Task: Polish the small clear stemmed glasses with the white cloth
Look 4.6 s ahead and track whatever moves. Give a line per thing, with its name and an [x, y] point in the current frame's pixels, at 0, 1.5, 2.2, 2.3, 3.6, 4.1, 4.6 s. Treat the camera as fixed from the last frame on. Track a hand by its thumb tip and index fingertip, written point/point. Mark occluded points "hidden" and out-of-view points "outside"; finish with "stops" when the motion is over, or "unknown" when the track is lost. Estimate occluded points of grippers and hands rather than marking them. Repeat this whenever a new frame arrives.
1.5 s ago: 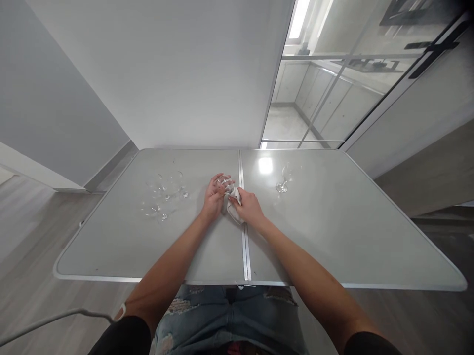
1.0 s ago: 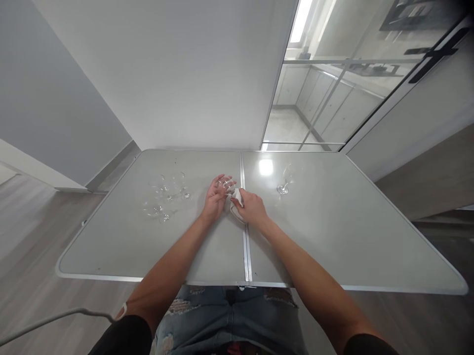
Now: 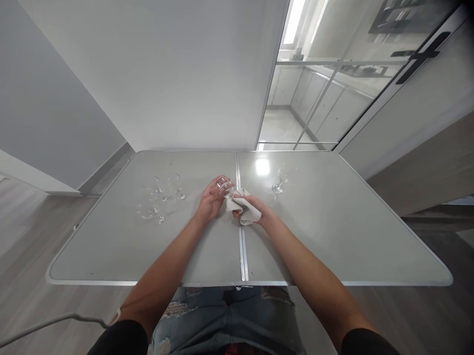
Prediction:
white cloth: [244, 209] [244, 189] [239, 194] [241, 193] [248, 210] [237, 202] hidden
left hand: [219, 189]/[223, 178] [215, 185]/[211, 177] [214, 185]/[209, 177] [215, 185]/[210, 177] [224, 196]/[225, 180] [219, 188]/[218, 177] [221, 191]/[221, 177]
right hand: [233, 196]/[234, 204] [239, 194]/[243, 176] [243, 187]/[244, 174] [245, 186]/[245, 174] [239, 193]/[240, 199] [237, 197]/[233, 192] unknown

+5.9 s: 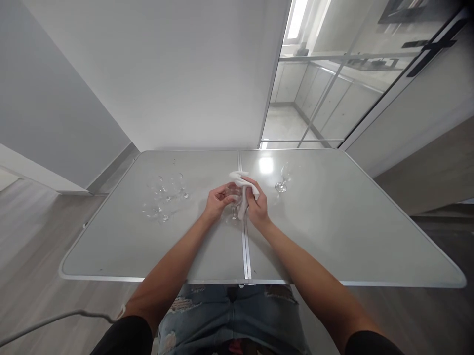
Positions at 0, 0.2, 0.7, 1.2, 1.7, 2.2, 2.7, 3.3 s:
white cloth: [243, 187] [235, 187] [233, 196] [241, 209] [238, 211] [240, 209] [243, 210] [321, 199]
small clear stemmed glass: [232, 195] [226, 188] [223, 187] [219, 189] [213, 183] [223, 187] [231, 188] [335, 169]
left hand: [231, 197]/[235, 187] [226, 190]/[222, 176] [213, 183]/[218, 175] [204, 182]/[214, 173] [207, 184]/[204, 172] [223, 192]/[217, 175] [215, 191]/[221, 176] [219, 183]/[225, 192]
right hand: [246, 188]/[239, 179] [237, 198]/[236, 178] [235, 196]/[229, 193] [238, 190]/[237, 198] [239, 188]/[241, 201] [233, 201]/[232, 193] [238, 198]/[237, 199] [319, 174]/[318, 175]

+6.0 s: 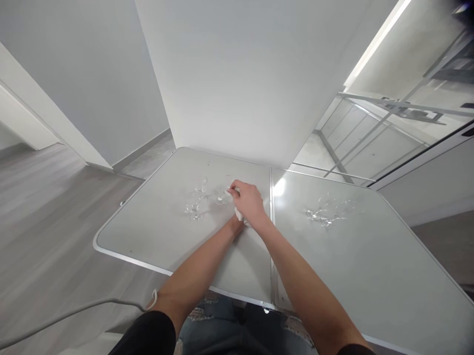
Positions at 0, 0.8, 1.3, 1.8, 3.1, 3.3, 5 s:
white cloth: [238, 212] [282, 214] [272, 207] [274, 206] [280, 207] stops
small clear stemmed glass: [223, 191] [263, 200] [253, 196] [248, 190] [271, 207] stops
left hand: [247, 189]/[253, 195] [266, 200]/[267, 199] [268, 201]/[259, 196] [262, 195]/[251, 189] [273, 216]/[266, 201] stops
right hand: [231, 190]/[230, 193] [295, 196]/[291, 194] [283, 200]/[277, 197] [284, 201]/[282, 196] [286, 205]/[279, 195] [292, 198]/[282, 195] [293, 196]/[287, 205]

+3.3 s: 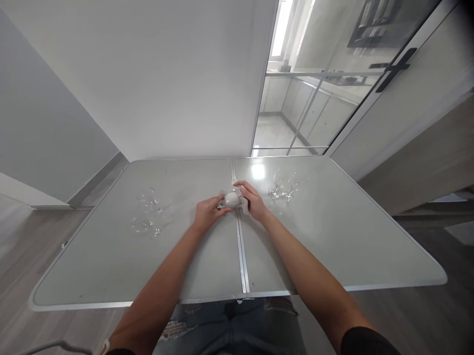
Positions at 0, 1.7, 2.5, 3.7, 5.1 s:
left hand: [232, 209]/[226, 196] [234, 210]/[226, 196] [233, 210]/[229, 197] [233, 208]/[231, 197] [225, 202]/[229, 206]
right hand: [241, 188]/[236, 186] [241, 185]/[241, 195] [234, 194]/[240, 197] [240, 192]/[245, 195] [240, 192]/[246, 196]

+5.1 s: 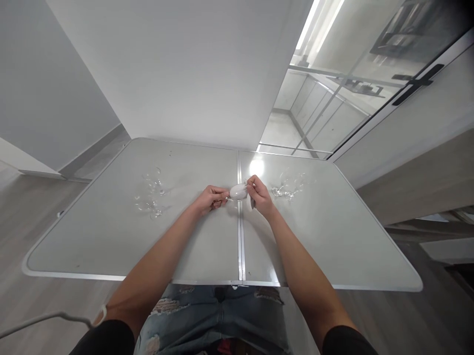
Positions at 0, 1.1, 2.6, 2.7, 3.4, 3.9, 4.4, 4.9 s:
white cloth: [240, 192] [241, 192] [253, 179] [258, 176] [238, 184] [241, 175] [240, 182] [244, 178]
small clear stemmed glass: [236, 193] [236, 193] [240, 184] [230, 180] [239, 186] [235, 187] [240, 189] [235, 184]
left hand: [231, 193]/[233, 197] [232, 196]/[232, 198] [231, 191]/[230, 185] [225, 186]/[223, 179] [231, 193]/[234, 191] [233, 195]/[229, 197] [234, 195]/[231, 190] [228, 187]/[226, 186]
right hand: [248, 185]/[252, 190] [249, 182]/[251, 189] [266, 176]/[266, 181] [267, 175]/[270, 176] [259, 177]/[247, 175] [237, 197]/[232, 192] [256, 180]/[247, 175] [239, 189]/[244, 176]

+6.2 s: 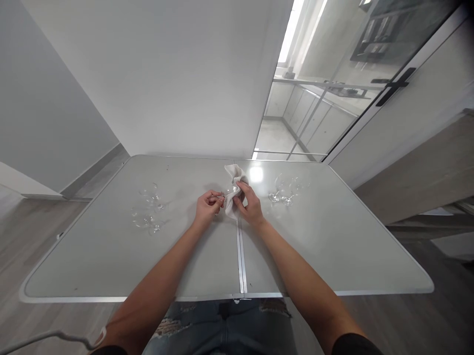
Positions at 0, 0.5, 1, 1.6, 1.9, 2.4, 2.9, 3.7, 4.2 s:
white cloth: [234, 189] [239, 188] [246, 208] [230, 213] [236, 208] [240, 198] [239, 205] [229, 206] [237, 195]
small clear stemmed glass: [230, 193] [233, 200] [234, 196] [228, 193] [226, 185] [217, 181] [213, 183] [203, 183] [232, 193]
left hand: [225, 197]/[222, 197] [232, 204]/[228, 202] [229, 201]/[226, 199] [230, 201]/[230, 196] [224, 196]/[222, 193] [219, 195]/[217, 192] [224, 196]/[220, 199] [220, 194]/[212, 199] [231, 201]/[228, 212]
right hand: [236, 198]/[236, 183] [241, 199]/[232, 190] [248, 185]/[233, 189] [231, 195]/[231, 188] [247, 187]/[238, 185] [256, 183]/[245, 181] [249, 185]/[249, 176] [235, 201]/[235, 197] [248, 187]/[240, 188]

